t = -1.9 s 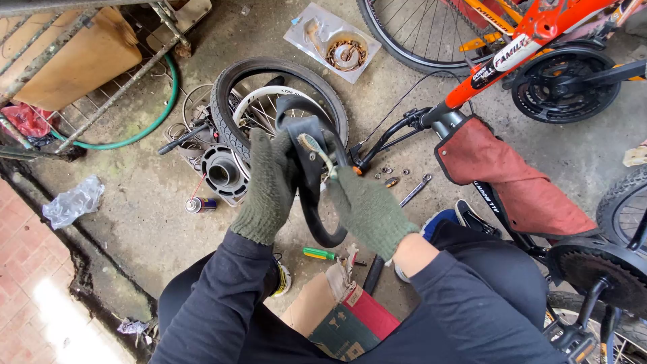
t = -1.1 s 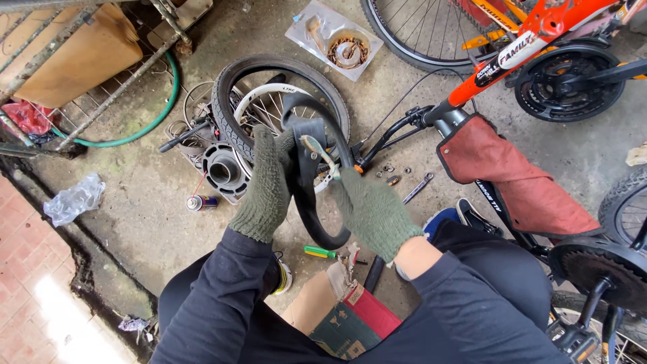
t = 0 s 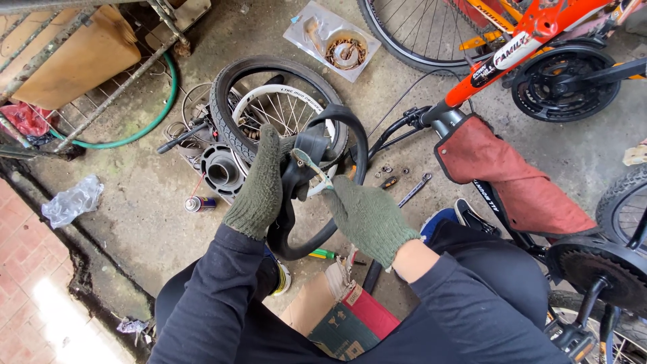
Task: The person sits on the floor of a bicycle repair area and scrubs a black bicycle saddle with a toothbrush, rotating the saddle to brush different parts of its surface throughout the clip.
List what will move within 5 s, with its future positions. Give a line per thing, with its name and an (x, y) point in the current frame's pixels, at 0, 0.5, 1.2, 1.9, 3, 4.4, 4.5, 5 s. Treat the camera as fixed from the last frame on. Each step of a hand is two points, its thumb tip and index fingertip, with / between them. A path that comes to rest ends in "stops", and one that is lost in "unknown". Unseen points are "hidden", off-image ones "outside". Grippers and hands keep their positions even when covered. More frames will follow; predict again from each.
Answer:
black rubber inner tube: (301, 172) (289, 164) (301, 172) (310, 170) (303, 167) (298, 172) (291, 176) (290, 171)
old toothbrush: (317, 171) (336, 151) (318, 160) (328, 152) (315, 166) (321, 154) (307, 169) (306, 175)
left hand: (264, 128)/(322, 144) (255, 122)/(289, 146) (284, 132)/(295, 152) (296, 129)/(306, 149) (291, 126)/(300, 139) (281, 115)/(297, 129) (272, 130)/(295, 131) (267, 134)/(283, 128)
right hand: (327, 198)/(344, 166) (336, 184)/(341, 163) (315, 196)/(325, 188) (323, 189)/(328, 175) (318, 216)/(313, 195) (324, 185)/(330, 177) (316, 203)/(322, 190) (313, 201)/(322, 190)

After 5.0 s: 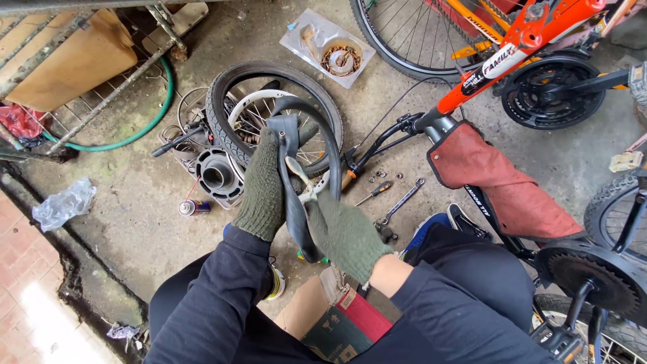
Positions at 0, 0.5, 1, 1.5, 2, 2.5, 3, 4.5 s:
black rubber inner tube: (288, 174) (303, 178) (302, 178) (315, 172) (330, 183) (322, 161) (346, 172) (297, 147)
old toothbrush: (303, 178) (321, 166) (324, 164) (328, 165) (361, 129) (370, 156) (382, 137) (308, 171)
left hand: (265, 137)/(281, 131) (288, 139)/(298, 157) (304, 152)/(319, 158) (310, 178)/(324, 178) (296, 218)/(314, 214) (270, 179)/(285, 152) (331, 198)/(344, 179) (276, 124)/(291, 115)
right hand: (311, 204)/(319, 193) (320, 196)/(331, 207) (332, 198)/(333, 191) (330, 191)/(336, 181) (361, 164)/(374, 139) (378, 185)/(380, 166) (386, 156)/(393, 143) (327, 194)/(330, 183)

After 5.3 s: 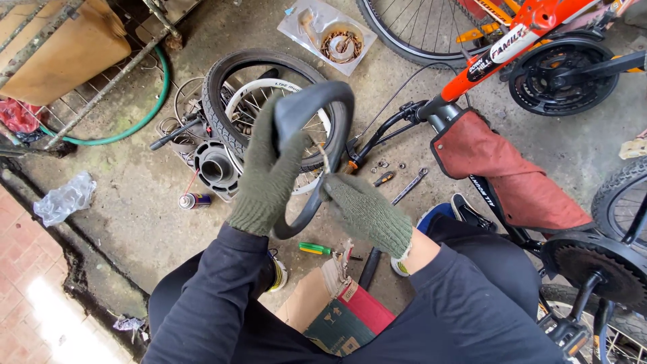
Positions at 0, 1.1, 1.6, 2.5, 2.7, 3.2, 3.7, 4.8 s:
black rubber inner tube: (308, 116) (322, 135) (327, 118) (331, 141) (325, 124) (333, 130) (341, 141) (304, 184)
old toothbrush: (325, 159) (354, 163) (373, 144) (330, 175) (366, 148) (357, 161) (339, 173) (319, 155)
left hand: (307, 131)/(271, 91) (289, 160)/(281, 105) (287, 149)/(286, 110) (309, 168)/(301, 105) (289, 155)/(286, 104) (296, 154)/(286, 97) (320, 167)/(314, 105) (260, 114)/(314, 124)
right hand: (328, 189)/(327, 205) (352, 159)/(349, 171) (378, 134)/(366, 153) (332, 174)/(334, 187) (371, 138)/(362, 159) (358, 146)/(352, 169) (334, 168)/(336, 181) (332, 176)/(335, 158)

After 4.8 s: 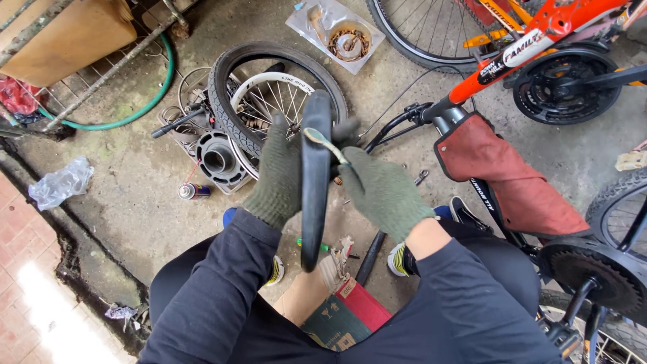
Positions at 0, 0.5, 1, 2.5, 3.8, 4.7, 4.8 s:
black rubber inner tube: (315, 177) (310, 167) (292, 165) (298, 163) (331, 161) (320, 160) (323, 152)
old toothbrush: (331, 149) (321, 158) (302, 174) (309, 170) (346, 156) (327, 167) (333, 159)
left hand: (276, 104)/(329, 117) (245, 108)/(319, 104) (207, 105)/(286, 94) (267, 118)/(306, 105) (297, 99)/(341, 95) (263, 96)/(328, 97) (263, 99)/(334, 101)
right hand: (342, 171)/(347, 153) (335, 190)/(338, 171) (321, 201)/(323, 179) (325, 199)/(334, 181) (339, 195)/(344, 187) (344, 192)/(344, 170) (350, 177)/(353, 165)

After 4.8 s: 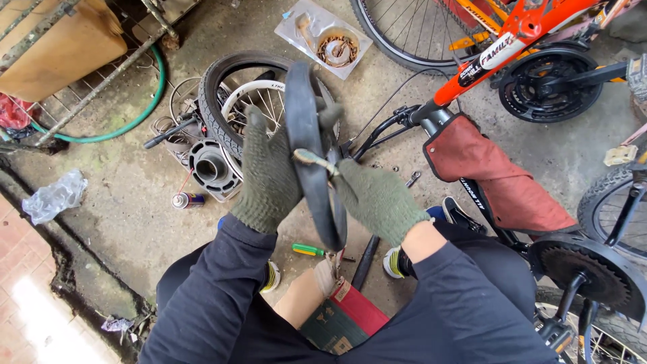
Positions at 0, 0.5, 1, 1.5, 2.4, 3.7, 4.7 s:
black rubber inner tube: (309, 157) (321, 160) (318, 164) (302, 159) (325, 167) (323, 165) (341, 167)
old toothbrush: (321, 163) (338, 143) (330, 150) (310, 174) (350, 132) (352, 129) (362, 151)
left hand: (247, 108)/(318, 106) (261, 123)/(329, 120) (268, 127)/(328, 114) (272, 107)/(292, 111) (321, 169)/(337, 141) (347, 181)/(339, 159) (316, 119)/(353, 148)
right hand: (339, 181)/(341, 168) (354, 181)/(356, 153) (342, 177)/(353, 174) (319, 198)/(325, 185) (361, 160)/(363, 151) (365, 155)/(368, 143) (382, 176)/(379, 164)

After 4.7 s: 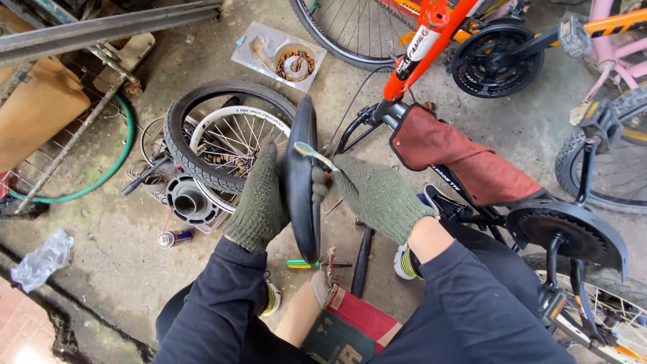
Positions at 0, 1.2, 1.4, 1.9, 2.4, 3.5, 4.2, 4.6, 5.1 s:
black rubber inner tube: (300, 177) (299, 177) (305, 181) (305, 179) (309, 175) (312, 171) (308, 171) stops
old toothbrush: (320, 158) (324, 154) (339, 127) (321, 157) (340, 127) (337, 134) (333, 128) (324, 143) (317, 159)
left hand: (267, 136)/(309, 156) (286, 140)/(301, 150) (295, 151)/(303, 159) (298, 153)/(315, 158) (306, 165)/(323, 150) (323, 174)/(326, 159) (323, 184)/(324, 163) (316, 185)/(316, 162) (315, 183)/(314, 166)
right hand: (343, 177)/(339, 166) (343, 183)/(341, 171) (353, 168)/(355, 152) (339, 185)/(343, 183) (344, 156)/(346, 144) (340, 163)/(345, 149) (343, 163)/(344, 138) (341, 172)/(338, 160) (341, 180)/(339, 157)

